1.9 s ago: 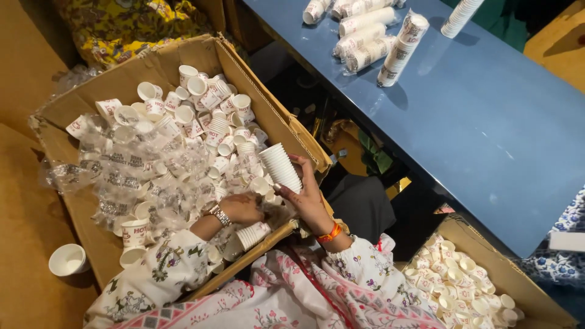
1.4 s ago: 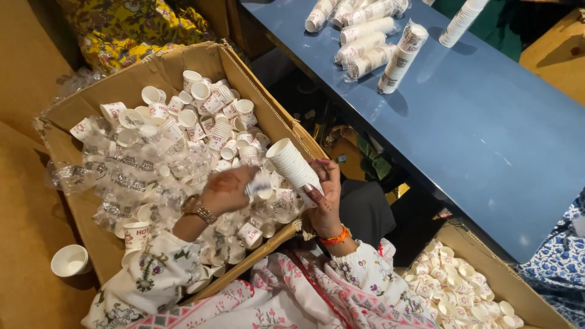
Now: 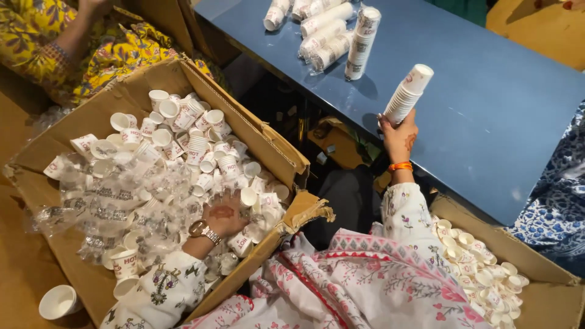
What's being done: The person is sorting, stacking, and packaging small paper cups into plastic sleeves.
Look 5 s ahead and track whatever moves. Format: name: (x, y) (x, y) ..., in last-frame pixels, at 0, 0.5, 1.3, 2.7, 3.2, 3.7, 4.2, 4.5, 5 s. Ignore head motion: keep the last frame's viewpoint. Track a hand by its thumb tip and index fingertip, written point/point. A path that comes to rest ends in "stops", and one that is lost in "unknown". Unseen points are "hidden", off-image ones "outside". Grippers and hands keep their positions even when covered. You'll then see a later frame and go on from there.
tall stack of white paper cups: (408, 94) (393, 104) (393, 107) (392, 110) (393, 102) (390, 104) (383, 110) stops
clear plastic sleeve: hidden hidden hidden hidden hidden (242, 169) (313, 154) (312, 144) (336, 145)
short stack of paper cups: (197, 146) (197, 146) (207, 124) hidden hidden hidden hidden hidden hidden
left hand: (248, 218)/(238, 190) (240, 203)/(236, 188) (222, 138)/(202, 112) (249, 187)/(231, 176) (253, 190)/(247, 182) (231, 164)/(229, 166) (288, 167)/(295, 147) (268, 145)/(290, 140) (293, 158)/(293, 149)
right hand: (375, 117)/(397, 109) (370, 130)/(397, 112) (383, 131)/(411, 114) (382, 103)/(398, 99) (369, 120)/(389, 112) (367, 125)/(394, 108) (381, 166)/(354, 144) (341, 206)/(368, 163) (384, 180)/(389, 178)

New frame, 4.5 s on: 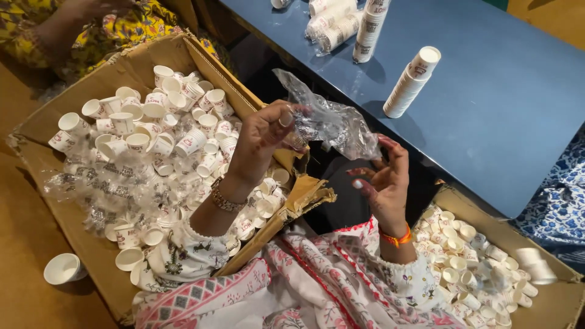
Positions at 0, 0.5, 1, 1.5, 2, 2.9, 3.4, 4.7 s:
tall stack of white paper cups: (411, 82) (411, 82) (411, 82) (411, 82) (411, 82) (418, 88) (422, 131) (369, 153)
clear plastic sleeve: (331, 121) (353, 123) (382, 176) (354, 208) (368, 208) (415, 87) (421, 133) (368, 153)
left hand: (287, 119)/(308, 116) (311, 134)/(311, 126) (320, 143)/(329, 143) (338, 166)/(345, 170) (345, 160)/(352, 158) (388, 105)/(385, 101) (380, 94)/(385, 95) (368, 98)/(360, 105)
right hand: (357, 185)/(387, 142) (401, 160)/(406, 159) (428, 143)/(422, 142) (365, 164)/(355, 155) (377, 158)/(374, 152) (410, 106)/(412, 104) (396, 111)/(402, 103) (379, 126)/(378, 114)

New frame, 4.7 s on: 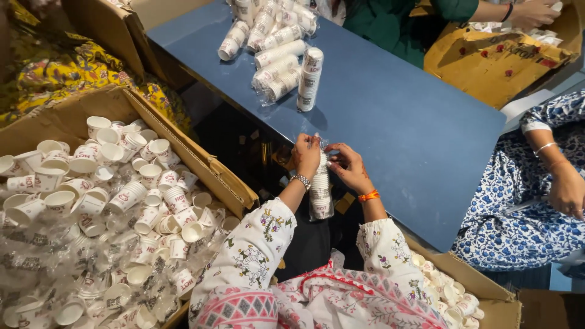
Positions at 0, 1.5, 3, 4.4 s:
tall stack of white paper cups: (320, 186) (293, 103) stops
clear plastic sleeve: (320, 186) (293, 103) stops
left hand: (318, 135)/(312, 141) (309, 136)/(290, 119) (188, 274)/(182, 261) (159, 251)/(138, 214)
right hand: (329, 161)/(327, 149) (331, 161)/(329, 153) (157, 259)/(146, 243) (153, 238)/(153, 217)

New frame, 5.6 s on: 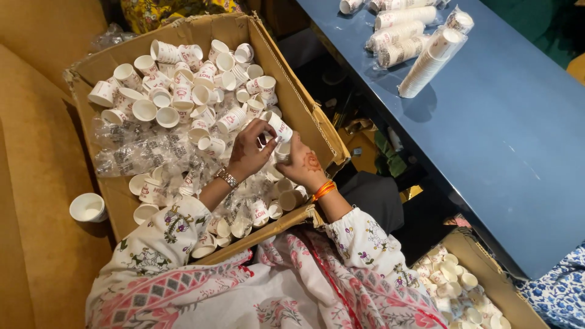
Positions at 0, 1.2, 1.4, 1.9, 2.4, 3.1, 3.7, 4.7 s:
tall stack of white paper cups: (283, 151) (275, 153) (282, 143) (280, 143) (281, 148) (281, 151) (280, 151) (269, 161)
short stack of paper cups: hidden (248, 117) (263, 119) hidden hidden hidden hidden hidden
left hand: (277, 142)/(274, 134) (255, 135)/(238, 114) (269, 130)/(253, 104) (276, 146)/(274, 129) (258, 144)/(264, 142) (256, 170)/(249, 157) (259, 131)/(260, 115) (227, 114)/(242, 121)
right hand: (277, 167)/(289, 136) (270, 173)/(274, 134) (273, 157)/(293, 113) (277, 158)/(284, 119) (278, 164)/(280, 128) (279, 167)/(282, 132) (278, 170)/(281, 127) (266, 178)/(265, 140)

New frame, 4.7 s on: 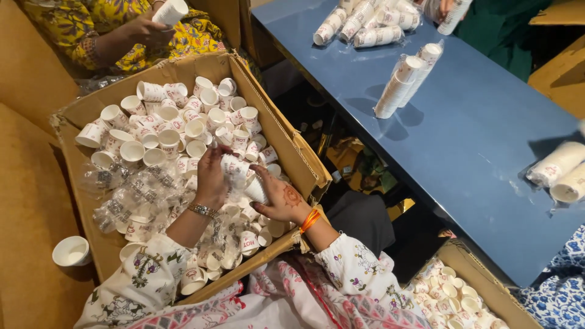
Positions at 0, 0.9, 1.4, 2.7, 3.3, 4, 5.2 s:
tall stack of white paper cups: (257, 189) (265, 180) (276, 187) (284, 182) (274, 187) (278, 189) (285, 177)
left hand: (214, 147)/(228, 153) (253, 200)/(259, 156) (260, 205)/(268, 190) (265, 187)/(261, 173) (246, 187)/(248, 161) (261, 181)/(267, 175) (277, 133)/(269, 132)
right hand: (255, 206)/(252, 169) (265, 201)/(257, 161) (274, 204)/(274, 165) (280, 195)/(289, 161) (274, 202)/(276, 165) (278, 206)/(277, 168) (282, 195)/(301, 161)

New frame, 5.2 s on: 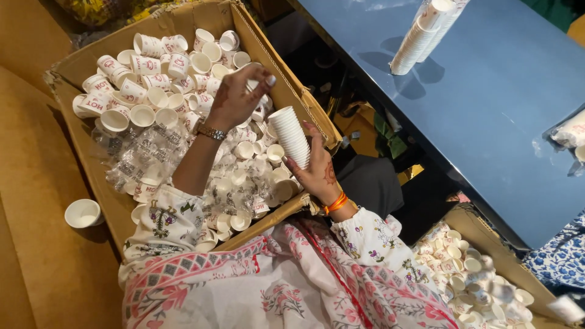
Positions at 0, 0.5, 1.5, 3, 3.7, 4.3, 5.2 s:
tall stack of white paper cups: (291, 138) (303, 142) (481, 95) (475, 91) stops
clear plastic sleeve: hidden hidden hidden hidden hidden (306, 137) (380, 139)
left hand: (281, 90)/(273, 89) (299, 96)/(306, 92) (302, 138)/(298, 146) (260, 121)/(256, 111) (236, 91)/(240, 96) (309, 109)/(311, 110) (373, 119)/(381, 102)
right hand: (287, 158)/(308, 121) (302, 147)/(324, 120) (449, 119)/(478, 110) (328, 140)/(313, 132) (317, 148)/(309, 141) (307, 148)/(328, 117) (385, 141)/(395, 126)

